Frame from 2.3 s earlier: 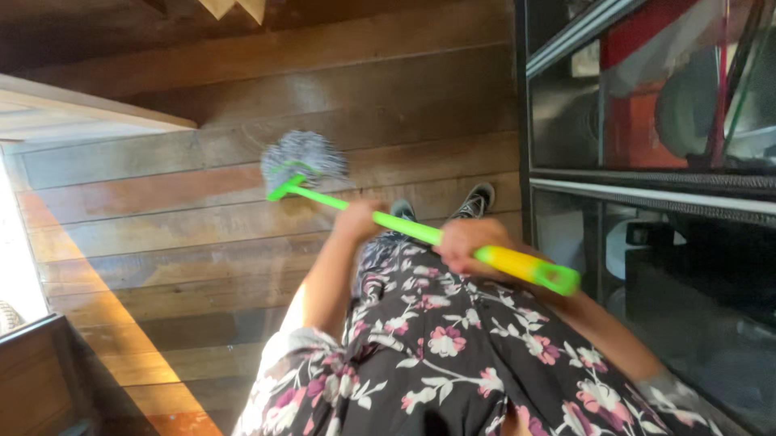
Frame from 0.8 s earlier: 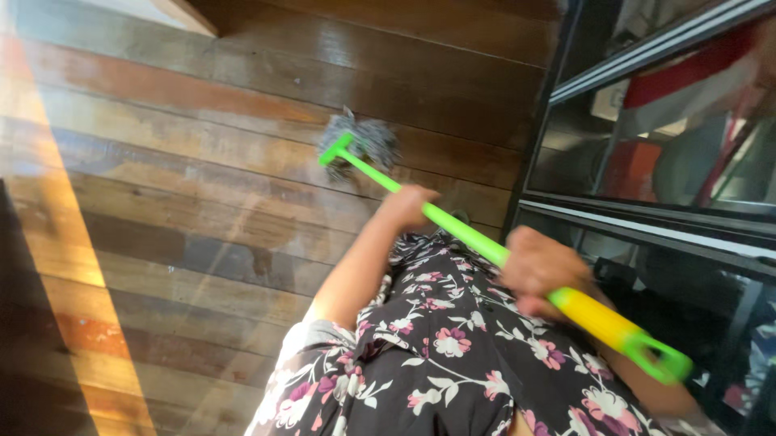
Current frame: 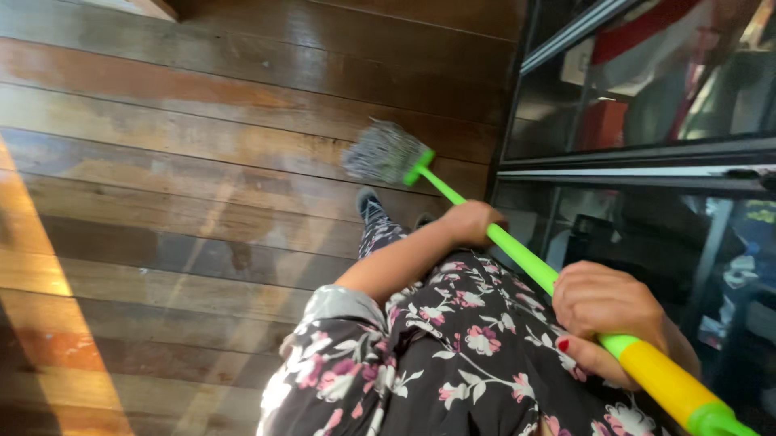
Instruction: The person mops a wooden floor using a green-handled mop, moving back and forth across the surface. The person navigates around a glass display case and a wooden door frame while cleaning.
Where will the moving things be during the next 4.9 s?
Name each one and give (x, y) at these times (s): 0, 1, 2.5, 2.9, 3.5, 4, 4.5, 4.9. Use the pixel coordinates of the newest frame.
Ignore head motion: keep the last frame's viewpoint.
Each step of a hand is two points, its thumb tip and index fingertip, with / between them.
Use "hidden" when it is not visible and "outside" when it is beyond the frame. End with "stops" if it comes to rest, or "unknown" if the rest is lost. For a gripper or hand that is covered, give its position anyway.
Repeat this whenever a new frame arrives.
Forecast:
green-handled string mop: (500, 237) (338, 252) (422, 360) (299, 331) (456, 387) (478, 434) (335, 403) (341, 410)
left hand: (497, 239)/(503, 232) (343, 235)/(343, 227) (435, 325)/(430, 315) (304, 301)/(303, 297) (456, 356)/(461, 347) (482, 397)/(486, 387) (348, 365)/(344, 357) (350, 371)/(357, 361)
right hand: (562, 339)/(588, 340) (383, 333)/(398, 323) outside (345, 414)/(353, 406) outside outside outside outside

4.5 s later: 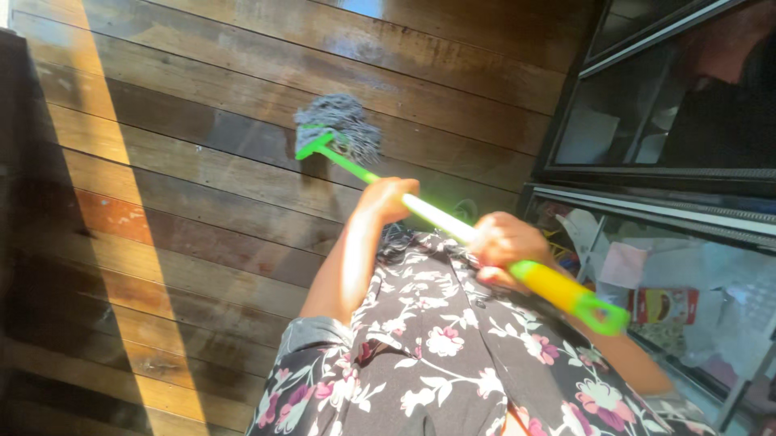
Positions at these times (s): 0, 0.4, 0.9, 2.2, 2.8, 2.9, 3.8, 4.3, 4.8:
green-handled string mop: (415, 205) (415, 224) (509, 309) (494, 389) (389, 364) (355, 343) (432, 427) (398, 416) (370, 403)
left hand: (416, 204)/(411, 198) (412, 222)/(419, 214) (511, 305)/(517, 303) (494, 360)/(498, 355) (400, 335)/(404, 326) (368, 312)/(368, 307) (448, 390)/(460, 388) (405, 385)/(409, 373) (372, 361)/(376, 357)
right hand: (482, 278)/(493, 272) (468, 317)/(480, 311) (467, 426)/(497, 428) outside outside outside outside outside outside

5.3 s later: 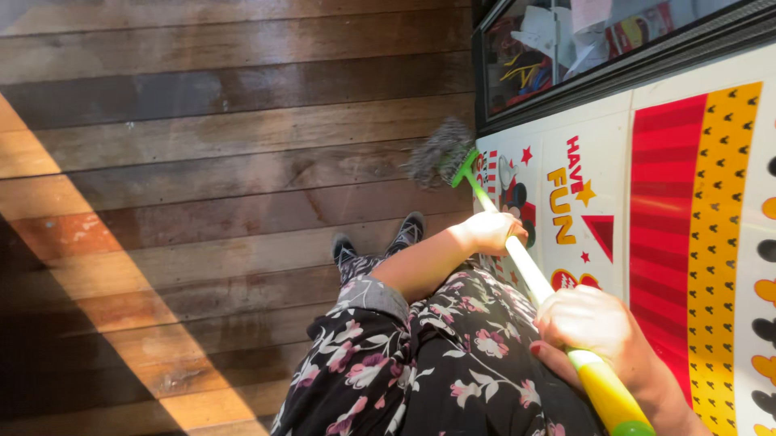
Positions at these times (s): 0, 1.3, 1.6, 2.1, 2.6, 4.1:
green-handled string mop: (515, 248) (398, 297) (424, 310) (384, 309) (395, 322) (300, 360)
left hand: (512, 253)/(518, 249) (401, 283)/(404, 281) (436, 292)/(445, 289) (394, 292)/(394, 287) (390, 303)/(393, 296) (309, 331)/(305, 327)
right hand: (532, 348)/(555, 346) (414, 430)/(435, 434) (377, 434)/(399, 428) outside/(456, 431) (470, 422)/(480, 421) outside

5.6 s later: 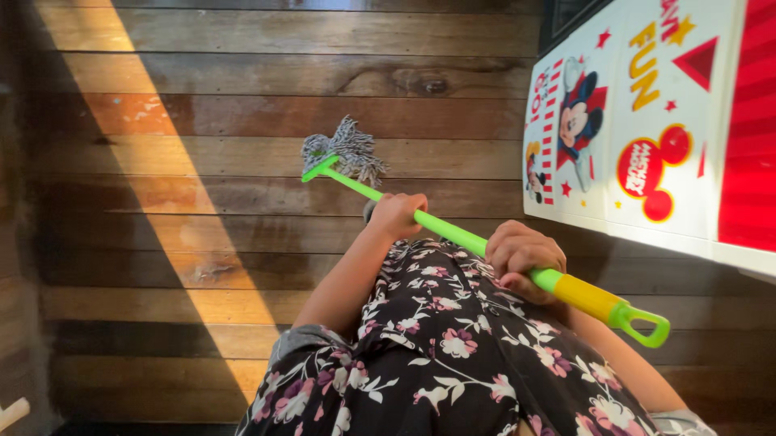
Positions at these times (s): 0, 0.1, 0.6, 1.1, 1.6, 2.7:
green-handled string mop: (426, 219) (445, 224) (604, 261) (544, 272) (349, 261) (488, 339)
left hand: (423, 218)/(422, 212) (438, 222)/(437, 216) (586, 260)/(593, 256) (537, 269)/(534, 262) (350, 246)/(348, 244) (485, 321)/(493, 320)
right hand: (503, 278)/(515, 277) (533, 278)/(539, 282) (758, 383)/(763, 389) (637, 423)/(658, 405) (399, 333)/(413, 323) outside

